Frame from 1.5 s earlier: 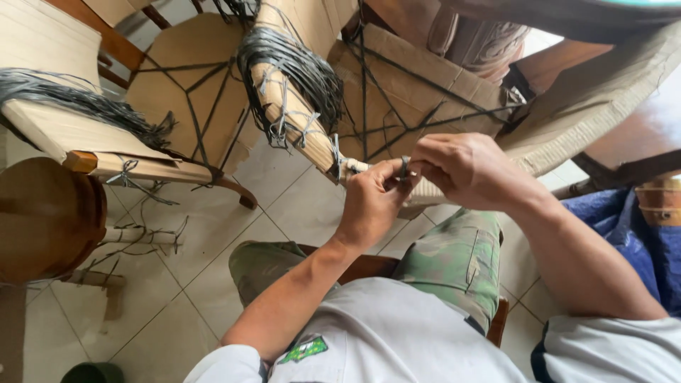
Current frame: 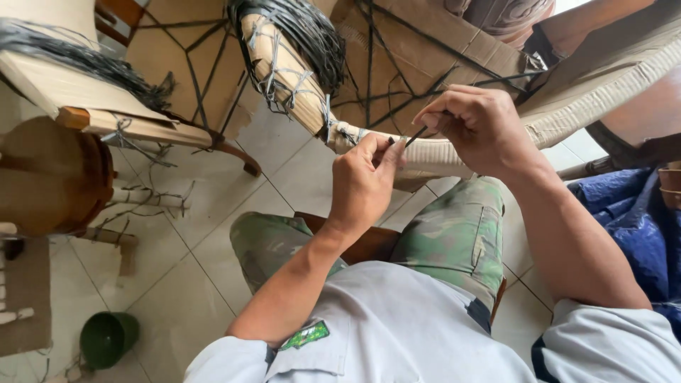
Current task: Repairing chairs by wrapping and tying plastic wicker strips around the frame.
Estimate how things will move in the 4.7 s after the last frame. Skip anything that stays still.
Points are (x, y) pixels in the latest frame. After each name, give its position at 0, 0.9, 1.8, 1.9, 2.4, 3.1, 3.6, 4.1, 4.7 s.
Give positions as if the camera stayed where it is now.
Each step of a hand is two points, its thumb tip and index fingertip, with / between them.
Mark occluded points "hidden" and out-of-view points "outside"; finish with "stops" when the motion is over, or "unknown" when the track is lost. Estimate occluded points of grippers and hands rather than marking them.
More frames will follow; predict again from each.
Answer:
dark plastic tying strip: (411, 139) (391, 156) (408, 149) (407, 149) (411, 135) (408, 145) (409, 146) (394, 148) (390, 137)
left hand: (403, 142)/(400, 157) (381, 127)/(391, 149) (411, 163)/(397, 166) (405, 164)/(398, 165) (409, 161)/(403, 170) (414, 152)/(407, 147) (414, 160)/(414, 158) (402, 146)/(398, 144) (400, 161)/(374, 120)
right hand: (422, 118)/(422, 122) (401, 150)/(389, 150) (410, 151)/(415, 150) (411, 149)/(413, 148) (423, 110)/(433, 107) (426, 140)/(437, 137) (415, 143)/(396, 134) (412, 144)/(414, 140) (405, 144)/(402, 136)

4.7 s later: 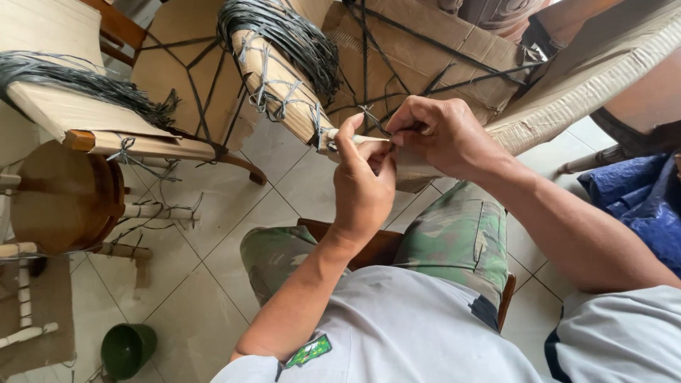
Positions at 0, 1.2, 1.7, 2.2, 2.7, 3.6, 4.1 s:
dark plastic tying strip: (379, 134) (391, 152) (392, 150) (388, 132) (401, 126) (402, 146) (402, 139)
left hand: (390, 158)/(361, 118) (386, 158)/(382, 150) (404, 160)/(392, 155) (386, 150)/(384, 143) (391, 150)/(392, 145) (399, 157)/(393, 154) (396, 146)/(408, 134)
right hand: (395, 141)/(391, 132) (397, 147)/(410, 152) (393, 143)/(395, 156) (392, 149)/(399, 158) (417, 141)/(408, 145) (403, 143)/(415, 152) (403, 136)/(410, 147)

